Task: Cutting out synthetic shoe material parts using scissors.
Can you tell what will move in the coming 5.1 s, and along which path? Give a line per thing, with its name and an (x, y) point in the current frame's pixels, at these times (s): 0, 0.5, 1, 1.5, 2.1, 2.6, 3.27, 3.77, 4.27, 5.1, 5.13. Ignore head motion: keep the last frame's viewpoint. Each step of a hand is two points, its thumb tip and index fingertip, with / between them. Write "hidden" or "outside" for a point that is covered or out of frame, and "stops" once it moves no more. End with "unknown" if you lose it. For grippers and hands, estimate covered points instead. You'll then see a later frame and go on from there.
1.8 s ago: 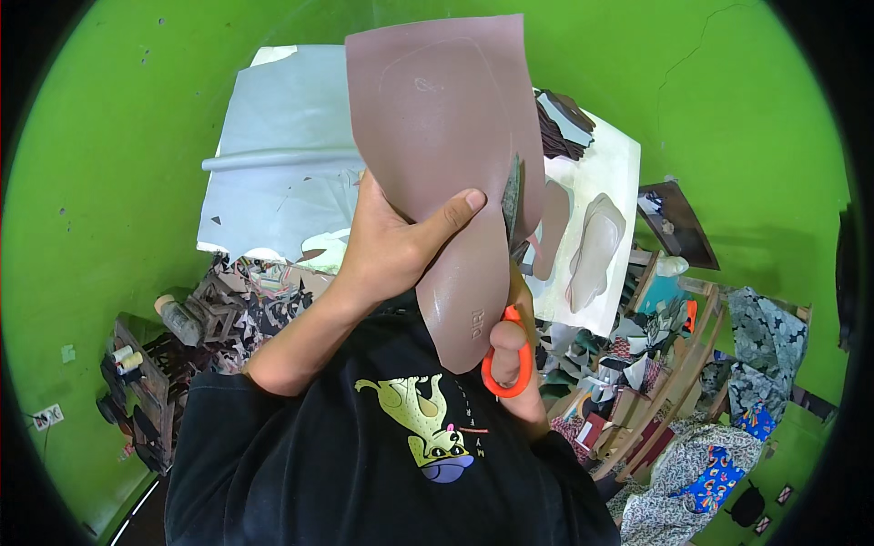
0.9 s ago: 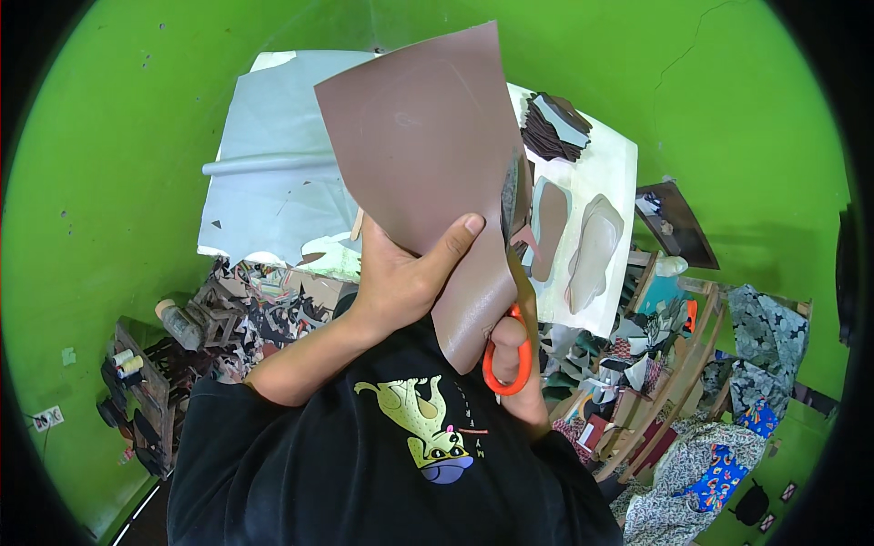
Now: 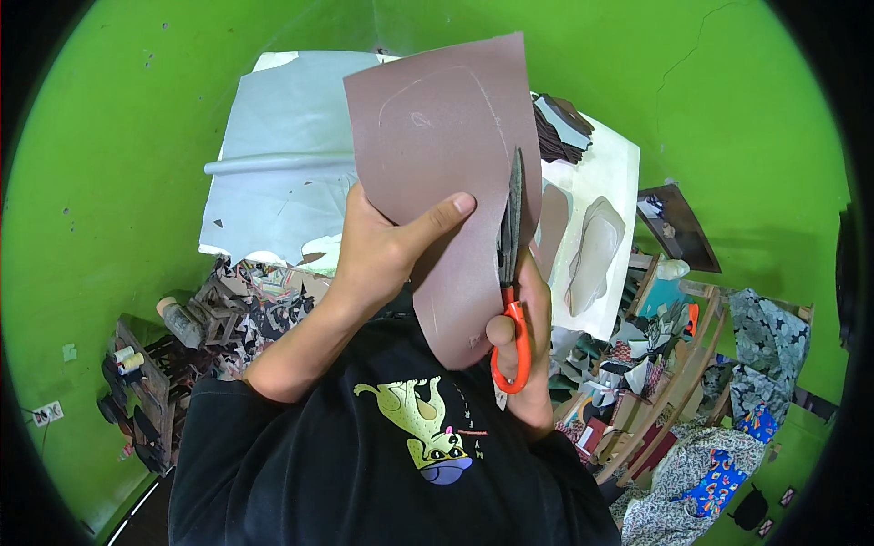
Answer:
brown synthetic leather insole piece: (448, 180) (453, 192) (453, 204) (467, 218) (470, 232) (469, 239) (458, 238) (474, 182) (411, 168) (406, 198) (406, 198)
scissors with orange and yellow handles: (509, 280) (514, 278) (515, 281) (525, 285) (536, 283) (542, 278) (589, 248) (621, 232) (526, 239) (502, 267) (502, 267)
left hand: (464, 195)/(452, 171) (475, 216)/(462, 194) (467, 234)/(456, 197) (479, 253)/(470, 216) (486, 271)/(479, 223) (481, 273)/(481, 216) (471, 274)/(473, 214) (298, 197)/(423, 159) (462, 185)/(449, 165) (492, 212)/(489, 206) (491, 211)/(490, 207)
right hand: (505, 339)/(491, 267) (507, 336)/(497, 256) (529, 348)/(504, 269) (536, 345)/(500, 273) (558, 346)/(523, 262) (568, 338)/(528, 261) (609, 278)/(554, 233) (571, 209)/(601, 197) (502, 263)/(517, 217) (494, 299)/(496, 256) (494, 299)/(495, 258)

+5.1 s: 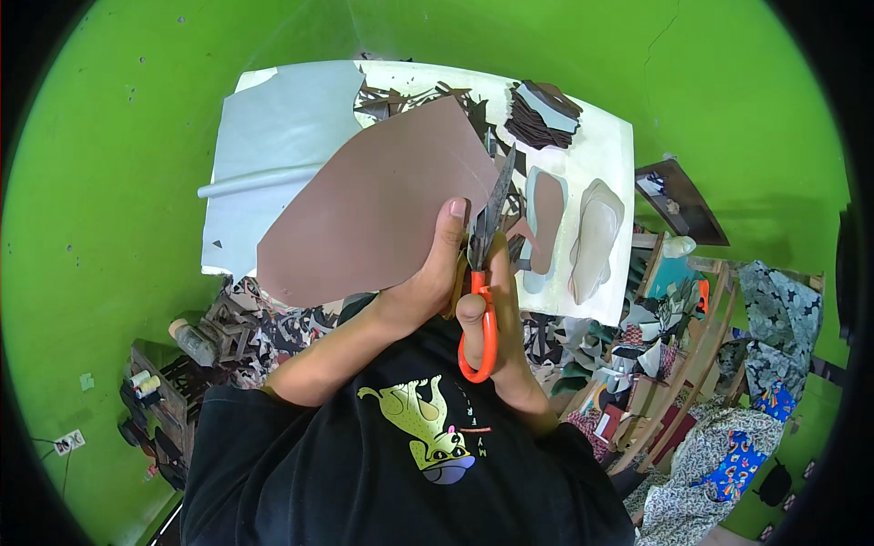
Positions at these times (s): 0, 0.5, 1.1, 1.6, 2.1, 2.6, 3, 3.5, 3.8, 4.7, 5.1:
brown synthetic leather insole piece: (376, 207) (372, 180) (371, 152) (378, 144) (379, 165) (385, 166) (395, 138) (367, 139) (371, 139) (360, 132) (353, 130)
scissors with orange and yellow handles: (478, 268) (482, 268) (483, 267) (486, 269) (490, 265) (498, 262) (490, 263) (486, 267) (484, 275) (475, 271) (466, 269)
left hand: (462, 212)/(464, 206) (453, 183)/(451, 177) (446, 165)/(433, 159) (456, 174)/(439, 162) (459, 193)/(452, 202) (461, 212)/(447, 199) (430, 166)/(410, 140) (436, 178)/(411, 152) (430, 183)/(408, 149) (401, 158)/(352, 101) (392, 163)/(338, 90)
right hand: (466, 303)/(476, 258) (472, 301)/(473, 272) (459, 299)/(479, 277) (465, 307)/(486, 281) (477, 309)/(485, 273) (491, 314)/(493, 268) (460, 305)/(494, 272) (457, 315)/(487, 274) (450, 320)/(490, 281) (443, 324)/(476, 274) (448, 318)/(467, 279)

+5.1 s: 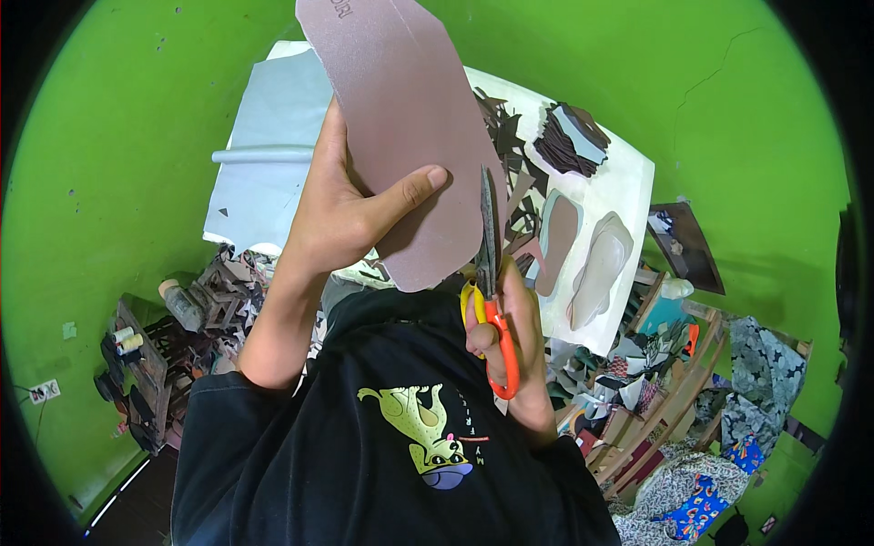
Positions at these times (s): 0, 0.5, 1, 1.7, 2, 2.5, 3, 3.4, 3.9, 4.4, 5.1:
brown synthetic leather insole piece: (407, 131) (418, 153) (413, 175) (396, 178) (400, 181) (420, 183) (434, 188) (435, 204) (454, 199) (456, 208) (457, 223)
scissors with orange and yellow handles: (489, 289) (492, 298) (493, 304) (485, 310) (490, 312) (499, 309) (503, 313) (498, 320) (505, 315) (508, 310) (514, 303)
left hand: (443, 174)/(396, 85) (451, 208)/(406, 100) (443, 231)/(393, 108) (432, 230)/(364, 112) (438, 237)/(369, 113) (449, 242)/(406, 120) (472, 213)/(457, 169) (476, 234)/(461, 186) (492, 220)/(478, 169) (493, 221)/(483, 189) (491, 200)/(489, 195)
right hand: (469, 338)/(484, 297) (489, 352)/(480, 280) (475, 362)/(488, 292) (467, 371)/(482, 302) (464, 367)/(490, 310) (463, 362)/(500, 299) (471, 368)/(505, 305) (478, 369)/(497, 315) (480, 365)/(502, 311) (481, 360)/(496, 302) (487, 354)/(514, 304)

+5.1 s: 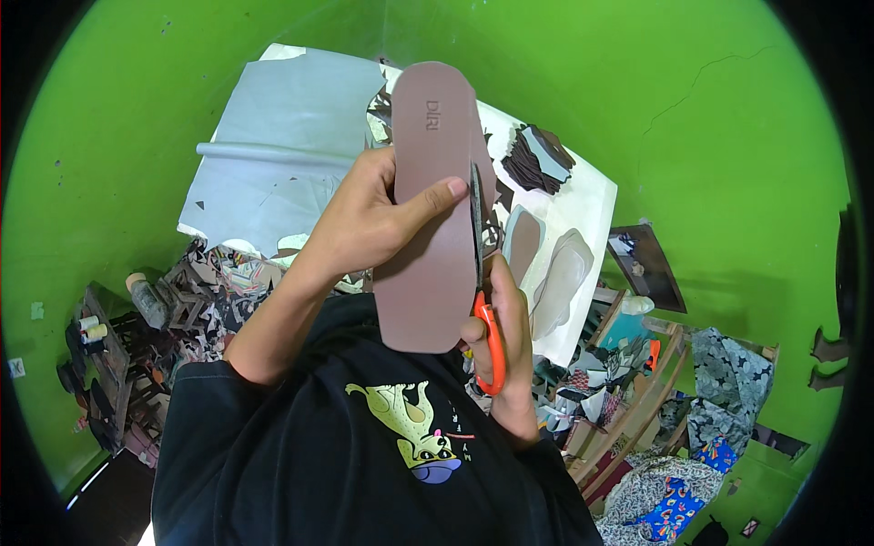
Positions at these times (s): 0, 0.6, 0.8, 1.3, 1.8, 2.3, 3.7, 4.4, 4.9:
brown synthetic leather insole piece: (432, 210) (439, 233) (440, 230) (436, 239) (426, 245) (422, 258) (402, 198) (368, 204) (368, 213)
scissors with orange and yellow handles: (481, 287) (486, 287) (486, 287) (479, 288) (473, 282) (465, 281) (453, 252) (410, 232) (403, 231)
left hand: (463, 190)/(461, 189) (470, 216)/(466, 215) (469, 205)/(470, 209) (464, 177)/(461, 198) (456, 188)/(454, 207) (451, 200)/(449, 221) (395, 138)/(409, 150) (332, 232)/(338, 231) (341, 246)/(347, 245)
right hand: (456, 327)/(479, 293) (478, 336)/(471, 284) (472, 336)/(476, 290) (467, 335)/(473, 282) (456, 334)/(468, 280) (453, 330)/(464, 282) (407, 288)/(446, 237) (406, 247)/(429, 232) (391, 250)/(403, 242)

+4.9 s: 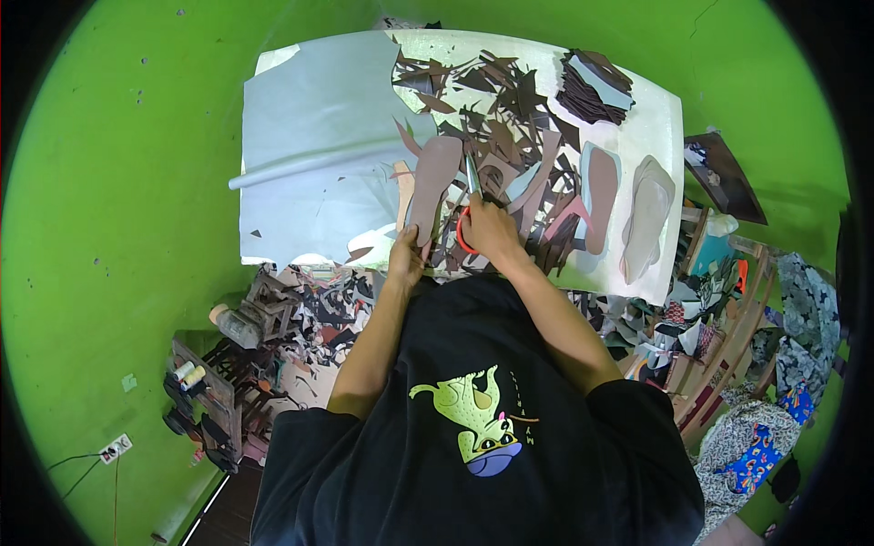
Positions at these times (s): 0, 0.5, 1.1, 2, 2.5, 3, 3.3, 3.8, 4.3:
brown synthetic leather insole piece: (432, 187) (456, 218) (539, 218) (592, 195) (592, 195) (601, 199) stops
left hand: (414, 226)/(420, 222) (453, 269)/(454, 268) (530, 218)/(528, 223) (572, 190)/(566, 183) (571, 196)/(563, 189) (532, 214)/(524, 206) (451, 210)/(446, 211) (411, 214)/(405, 201) (391, 225)/(393, 214)
right hand: (466, 220)/(477, 209) (457, 195)/(460, 180) (526, 265)/(533, 252) (578, 246)/(580, 248) (579, 248)/(582, 249) (540, 232)/(540, 231) (486, 239)/(493, 223) (461, 232)/(477, 218) (390, 226)/(395, 212)

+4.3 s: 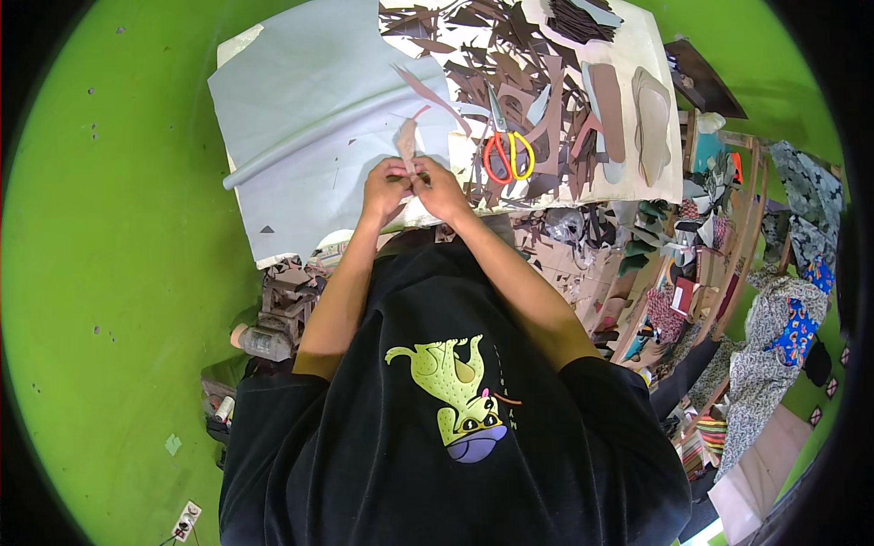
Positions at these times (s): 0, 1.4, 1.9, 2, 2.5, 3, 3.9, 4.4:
tan cardboard pattern template: (407, 143) (446, 129) (417, 136) (415, 147) (431, 144) (441, 147) (407, 171) (404, 171)
left hand: (413, 179)/(411, 167) (388, 179)/(397, 180) (398, 172)/(408, 178) (392, 170)/(406, 181) (406, 172)/(414, 182) (419, 165)/(423, 167) (377, 193)/(397, 187) (376, 192)/(391, 183)
right hand: (414, 180)/(415, 164) (452, 169)/(454, 141) (435, 166)/(438, 165) (432, 172)/(438, 171) (446, 163)/(451, 165) (456, 170)/(457, 173) (448, 171)/(443, 168) (443, 173)/(439, 166)

